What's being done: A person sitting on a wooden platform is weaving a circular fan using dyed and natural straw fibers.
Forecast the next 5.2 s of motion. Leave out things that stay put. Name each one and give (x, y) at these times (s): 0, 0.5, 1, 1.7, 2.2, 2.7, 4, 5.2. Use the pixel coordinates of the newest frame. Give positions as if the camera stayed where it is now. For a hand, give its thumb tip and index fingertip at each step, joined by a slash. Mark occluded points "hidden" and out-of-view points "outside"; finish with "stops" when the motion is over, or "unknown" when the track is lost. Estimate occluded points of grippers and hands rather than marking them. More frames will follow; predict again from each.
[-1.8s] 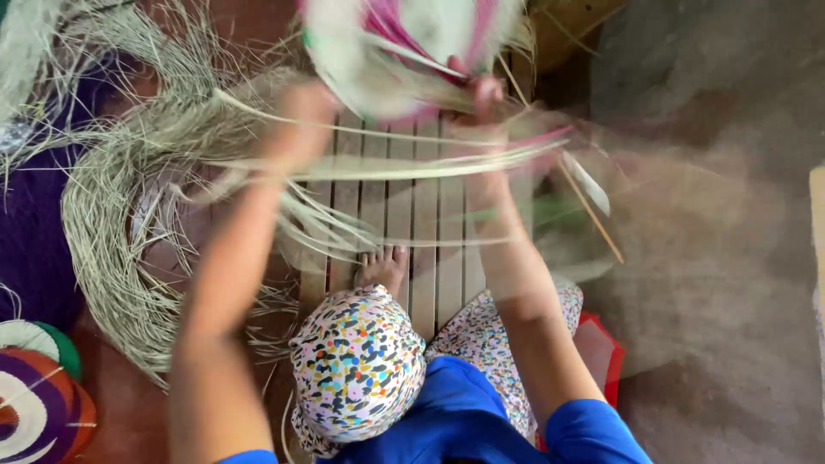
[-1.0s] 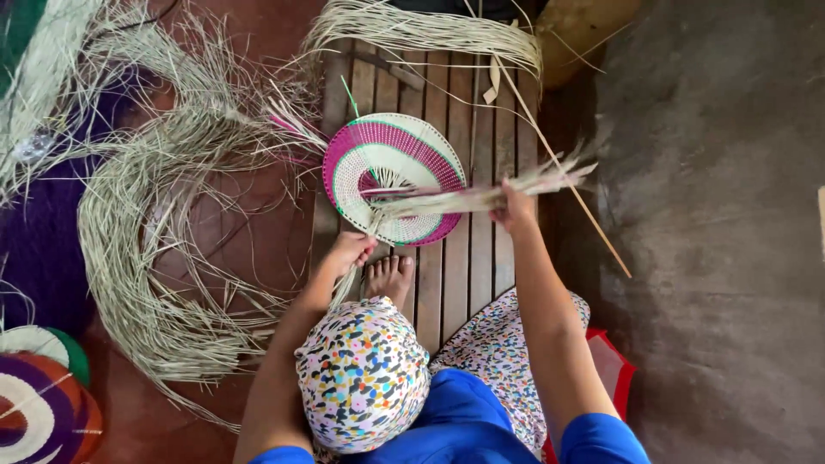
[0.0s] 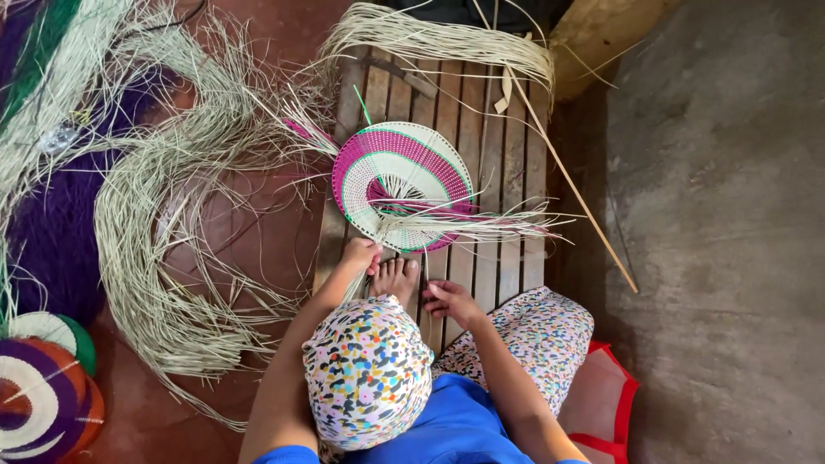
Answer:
right hand: (429, 284)/(427, 280) (457, 262)/(458, 267) (407, 292)/(409, 282) (386, 292)/(390, 271) (410, 279)/(425, 256) (399, 274)/(407, 263) (391, 271)/(397, 254) (383, 257)/(370, 244)

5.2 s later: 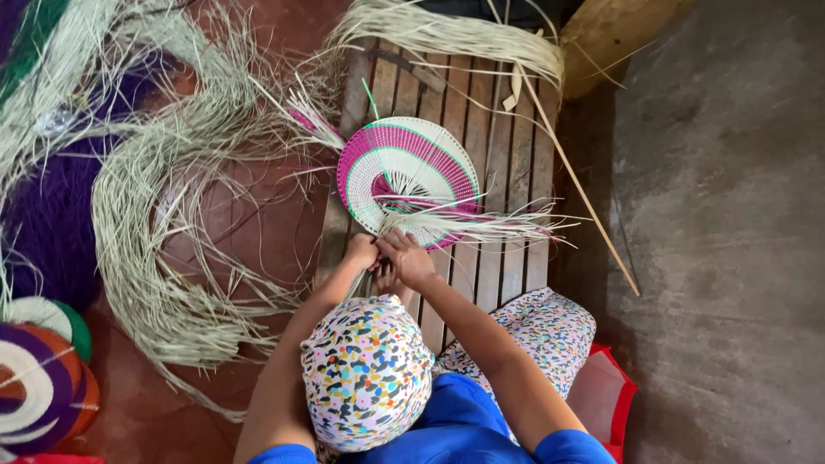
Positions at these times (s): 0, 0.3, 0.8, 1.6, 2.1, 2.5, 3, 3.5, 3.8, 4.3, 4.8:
round magenta and cream woven fan: (407, 182) (406, 180) (403, 180) (394, 177) (386, 179) (381, 174) (382, 184) (391, 188) stops
left hand: (378, 243)/(383, 249) (380, 244)/(384, 251) (382, 250)/(384, 255) (363, 289)/(367, 273) (359, 317)/(363, 303) (373, 259)/(369, 260) (346, 237)/(343, 239) (330, 212)/(329, 205) (151, 167)/(138, 150) (302, 270)/(315, 285) (307, 276)/(317, 289)
right hand: (389, 254)/(376, 240) (399, 249)/(378, 236) (395, 249)/(374, 236) (396, 243)/(376, 236) (391, 241)/(376, 242) (393, 243)/(376, 241) (415, 272)/(408, 258) (538, 265)/(555, 266) (556, 261)/(555, 276) (543, 261)/(545, 278) (539, 265)/(547, 280)

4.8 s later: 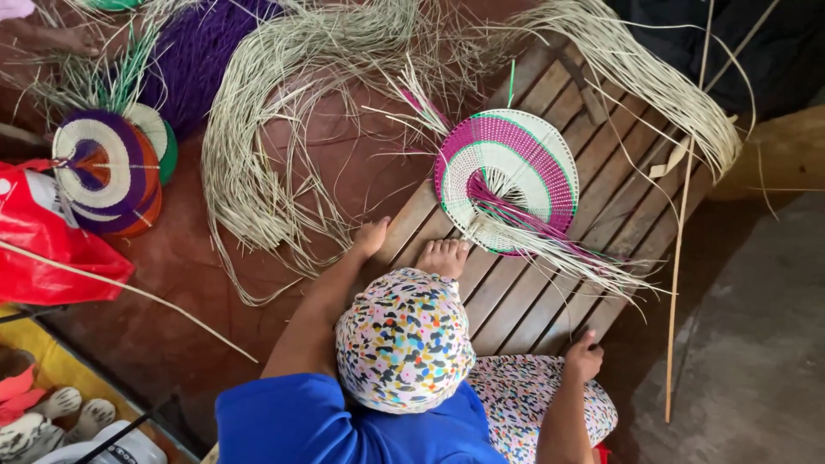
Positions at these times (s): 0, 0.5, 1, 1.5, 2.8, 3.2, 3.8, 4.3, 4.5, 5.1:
left hand: (389, 213)/(387, 230) (387, 214)/(386, 231) (386, 213)/(388, 228) (391, 214)/(385, 231) (390, 213)/(382, 229) (392, 213)/(383, 228) (465, 199)/(478, 178) (472, 205)/(483, 202) (479, 214)/(484, 208) (533, 148)/(538, 145)
right hand: (598, 329)/(595, 346) (592, 328)/(595, 347) (593, 326)/(596, 345) (589, 323)/(594, 345) (583, 324)/(593, 342) (582, 323)/(593, 341) (499, 255)/(497, 254) (468, 222)/(482, 223) (458, 226)/(473, 225) (494, 218)/(496, 220)

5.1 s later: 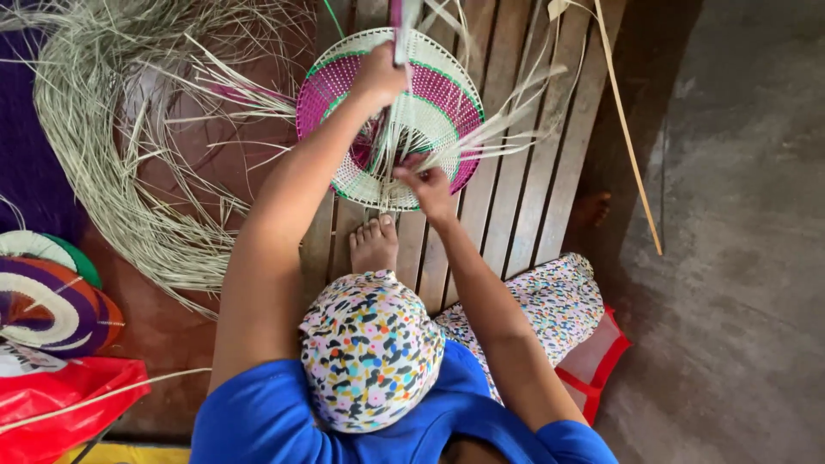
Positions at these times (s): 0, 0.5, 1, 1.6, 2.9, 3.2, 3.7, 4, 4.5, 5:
round magenta and cream woven fan: (389, 120) (381, 110) (417, 121) (410, 104) stops
left hand: (400, 70)/(404, 62) (396, 169)/(397, 130) (388, 0)/outside (409, 147)/(419, 140) (438, 186)/(441, 132) (395, 166)/(397, 161) (111, 165)/(87, 166) (328, 101)/(326, 104) (427, 210)/(423, 203) (452, 249)/(458, 248)
right hand: (403, 169)/(407, 169) (437, 160)/(430, 167) (567, 238)/(564, 240) (449, 195)/(462, 154) (411, 174)/(414, 176) (473, 162)/(472, 167) (665, 246)/(665, 245) (557, 158)/(563, 148) (440, 182)/(438, 191) (417, 173)/(421, 178)

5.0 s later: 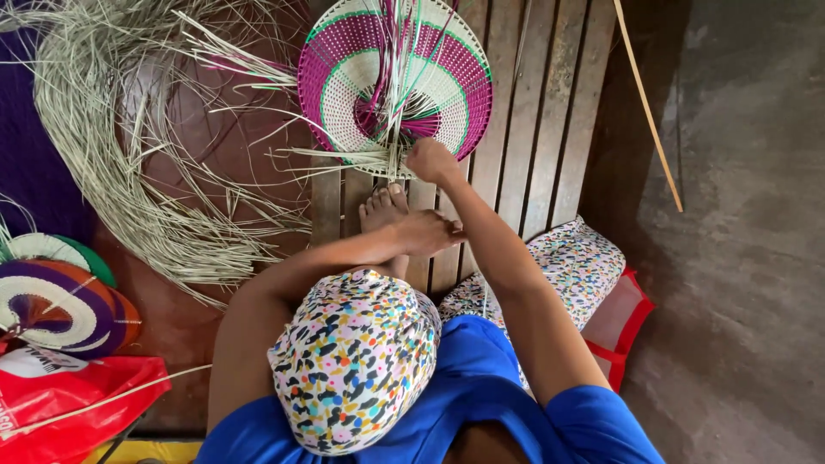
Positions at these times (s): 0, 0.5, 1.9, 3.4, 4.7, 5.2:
left hand: (449, 238)/(456, 237) (392, 183)/(405, 173) (381, 148)/(377, 153) (198, 147)/(199, 118) (374, 163)/(365, 161) (394, 142)/(387, 137)
right hand: (409, 160)/(414, 163) (417, 157)/(415, 155) (410, 159)/(422, 163) (523, 134)/(523, 136) (403, 162)/(405, 169) (399, 170)/(397, 169)

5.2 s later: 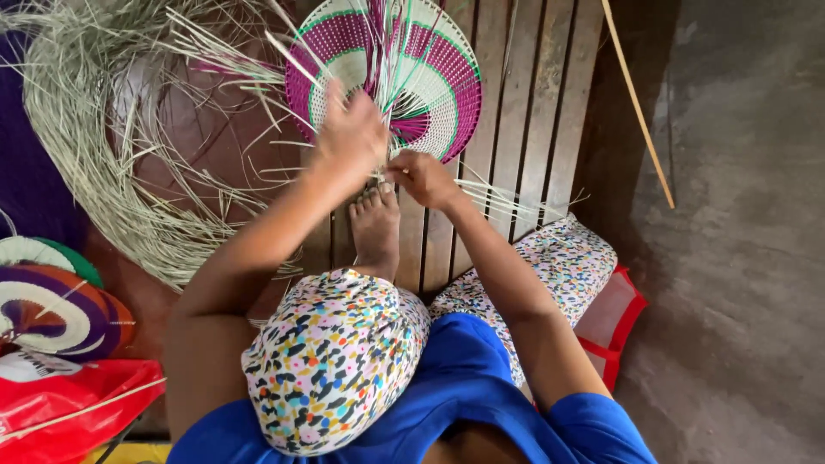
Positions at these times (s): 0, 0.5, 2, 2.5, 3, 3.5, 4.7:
round magenta and cream woven fan: (383, 81) (384, 79) (386, 84) (388, 87) (388, 86) (384, 82) (398, 74)
left hand: (387, 144)/(380, 139) (385, 187)/(388, 162) (353, 179)/(356, 177) (378, 189)/(383, 182) (382, 195)/(386, 191) (383, 194)/(388, 185) (344, 254)/(338, 256)
right hand: (394, 171)/(392, 170) (395, 159)/(398, 172) (413, 144)/(420, 143) (400, 141)/(405, 139) (397, 145)/(408, 143) (397, 207)/(392, 201) (389, 165)/(377, 141)

